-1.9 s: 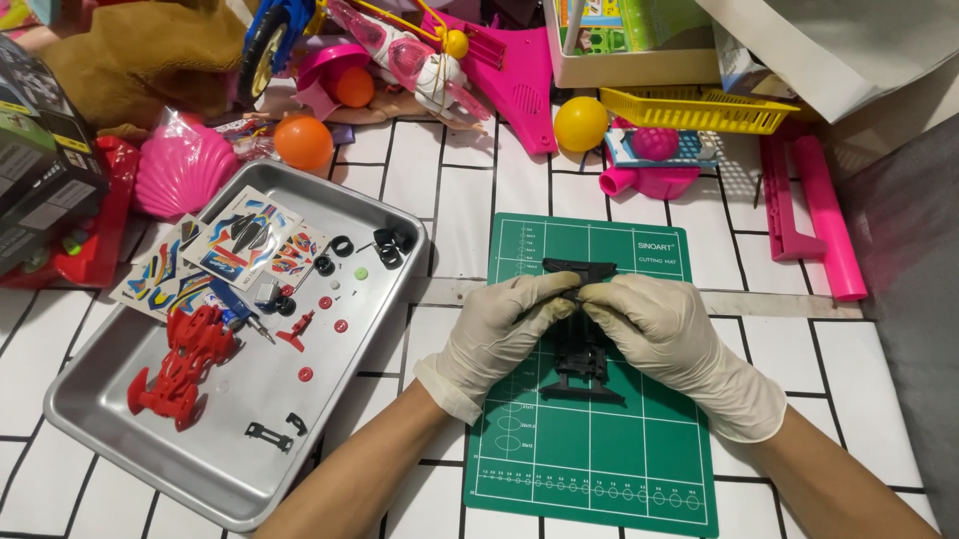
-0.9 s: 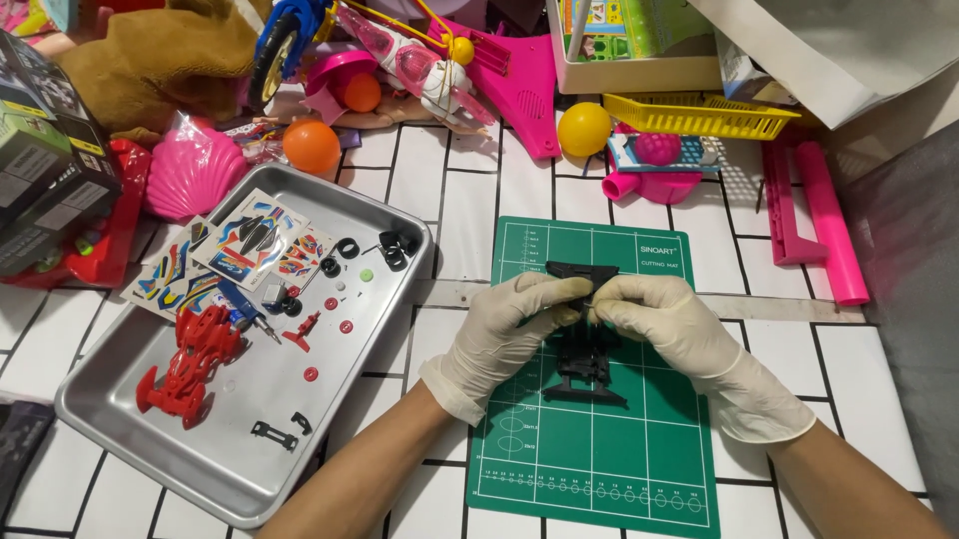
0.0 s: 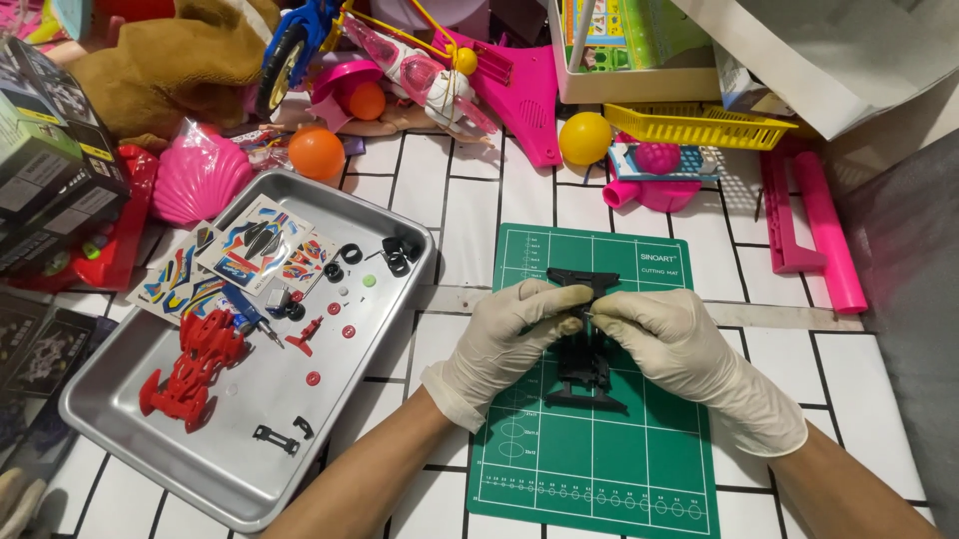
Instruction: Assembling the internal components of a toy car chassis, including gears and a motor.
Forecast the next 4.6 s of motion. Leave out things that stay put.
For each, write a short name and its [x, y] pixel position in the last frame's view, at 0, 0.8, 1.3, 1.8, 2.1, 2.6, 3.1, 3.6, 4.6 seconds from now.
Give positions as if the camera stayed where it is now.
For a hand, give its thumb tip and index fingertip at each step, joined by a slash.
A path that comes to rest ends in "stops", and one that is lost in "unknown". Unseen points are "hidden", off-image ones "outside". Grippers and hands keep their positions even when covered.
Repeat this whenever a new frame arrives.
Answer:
left hand: [587, 319]/[590, 289] [580, 319]/[583, 308] [596, 329]/[589, 298] [589, 324]/[588, 312] [585, 311]/[578, 288] [584, 319]/[582, 302] [595, 329]/[587, 302] [589, 311]/[588, 276] [592, 322]/[588, 296]

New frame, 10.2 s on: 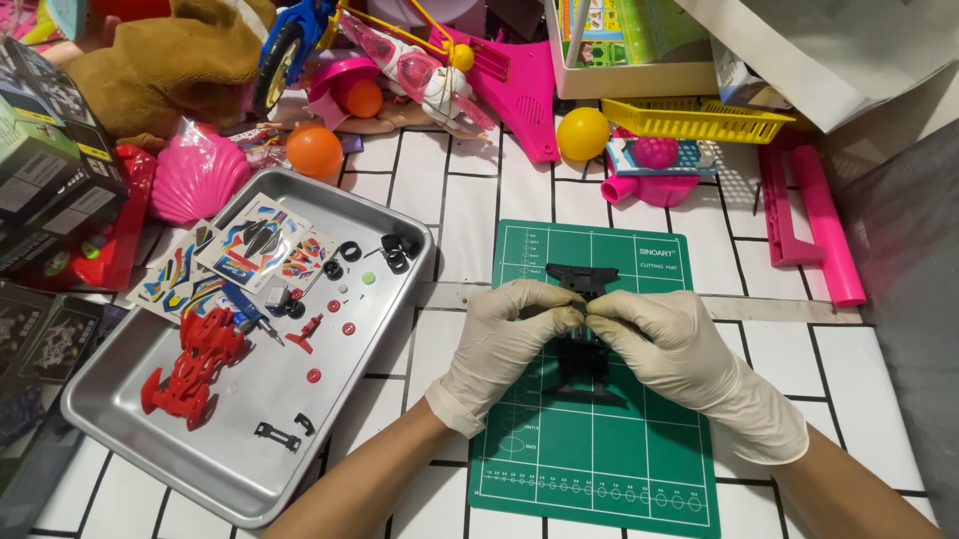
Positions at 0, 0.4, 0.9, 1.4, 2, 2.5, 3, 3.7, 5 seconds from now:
small black wheel hub with metal axle: [581, 310] [582, 301] [579, 301] [577, 303] [588, 302] [588, 301] [616, 278] [617, 276] [591, 313]
black rubber tire: [390, 241] [390, 241] [390, 241] [390, 241] [390, 241] [390, 241] [394, 256] [456, 231] [583, 311]
left hand: [591, 314]/[580, 288] [588, 310]/[575, 281] [588, 310]/[578, 280] [580, 307]/[572, 283] [591, 307]/[583, 279] [593, 320]/[587, 277] [392, 272]/[405, 253] [455, 242]/[463, 211] [590, 318]/[585, 286]
right hand: [595, 320]/[584, 321] [594, 311]/[587, 303] [591, 308]/[587, 308] [592, 301]/[582, 302] [593, 303]/[594, 303] [595, 309]/[593, 297] [619, 285]/[611, 287] [624, 287]/[615, 288] [594, 316]/[591, 318]

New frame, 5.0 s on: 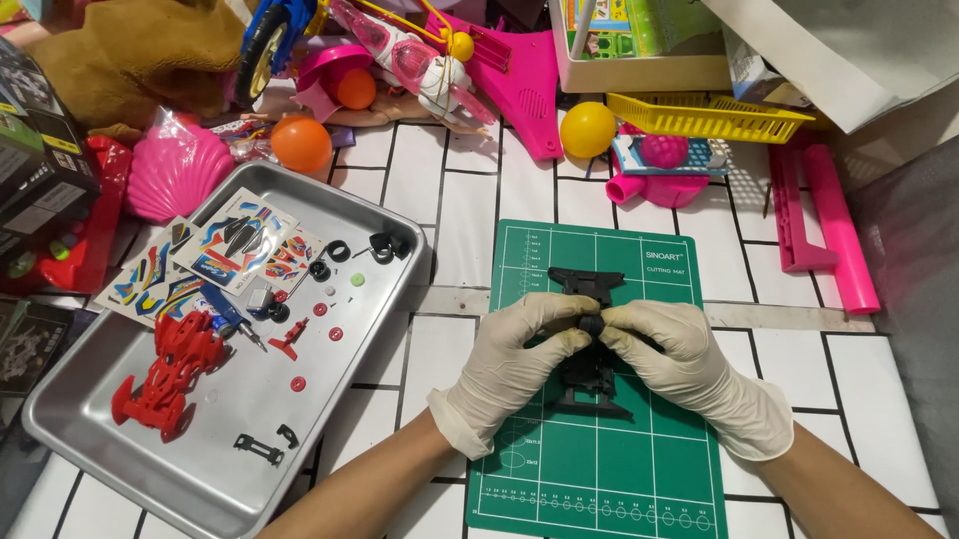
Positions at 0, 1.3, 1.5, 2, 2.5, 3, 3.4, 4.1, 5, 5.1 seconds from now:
small black wheel hub with metal axle: [595, 323] [601, 337] [599, 336] [600, 333] [601, 320] [616, 317] [632, 300] [627, 309] stops
black rubber tire: [587, 323] [597, 337] [596, 335] [598, 333] [598, 319] [613, 317] [630, 301] [626, 311] stops
left hand: [594, 329]/[589, 295] [599, 347]/[596, 318] [598, 343]/[596, 315] [597, 338]/[596, 313] [611, 327]/[610, 295] [624, 328]/[624, 299] [643, 310]/[641, 281] [638, 317]/[632, 279] [633, 321]/[622, 286] [633, 317]/[625, 285]
right hand: [598, 326]/[595, 329] [613, 336]/[610, 348] [616, 337]/[605, 346] [611, 334]/[606, 343] [613, 326]/[620, 321] [623, 313]/[625, 316] [636, 302]/[639, 302] [639, 309]/[641, 312] [632, 319]/[622, 323] [630, 316]/[623, 321]

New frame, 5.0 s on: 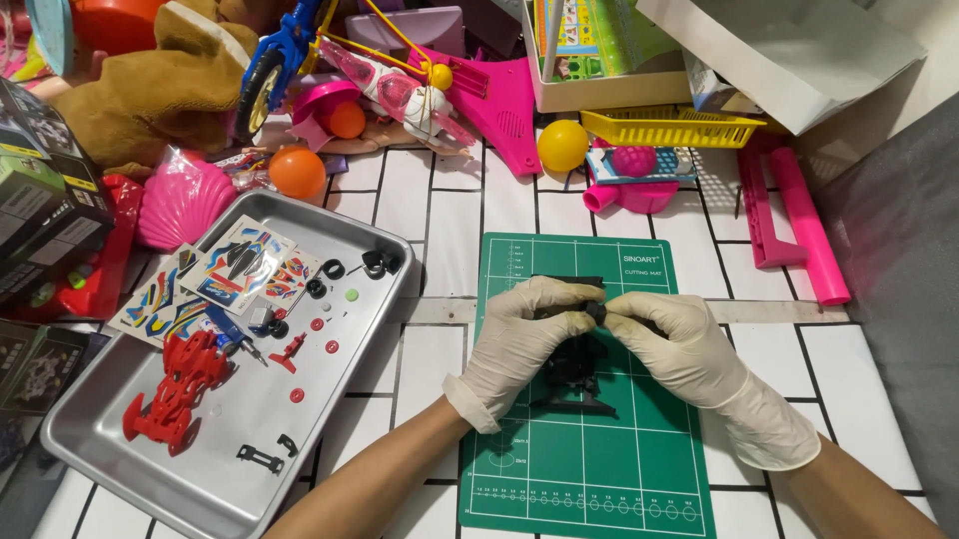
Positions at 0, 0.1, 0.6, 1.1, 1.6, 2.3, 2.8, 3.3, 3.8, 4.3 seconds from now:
right hand: [609, 317]/[600, 322] [607, 315]/[600, 320] [612, 315]/[603, 327] [602, 310]/[595, 322] [622, 310]/[620, 317] [608, 318]/[604, 329] [613, 317]/[610, 329] stops

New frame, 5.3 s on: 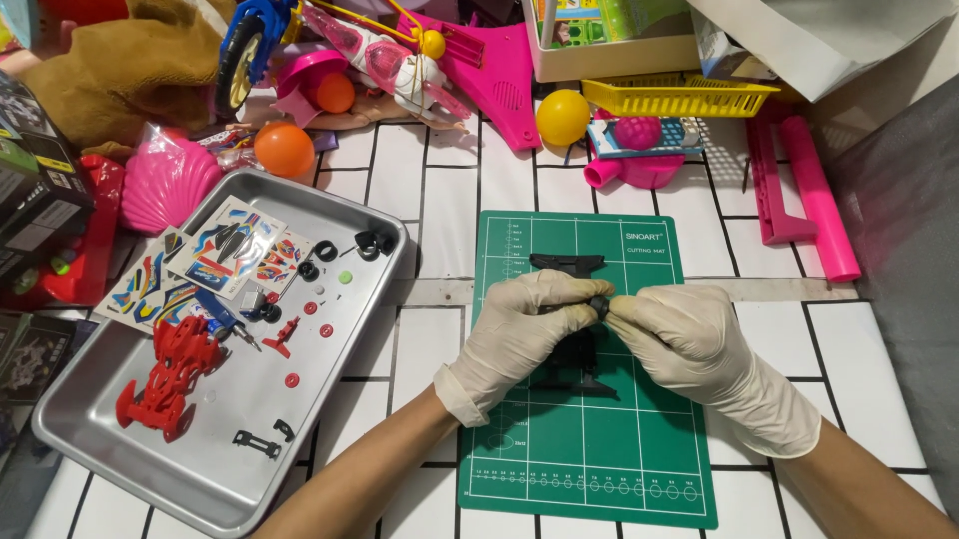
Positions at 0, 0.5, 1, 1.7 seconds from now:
left hand: [608, 315]/[602, 280] [608, 321]/[603, 284] [601, 321]/[596, 286] [590, 331]/[596, 297]
right hand: [613, 303]/[613, 319] [614, 307]/[608, 321] [615, 310]/[607, 320] [600, 325]/[606, 327]

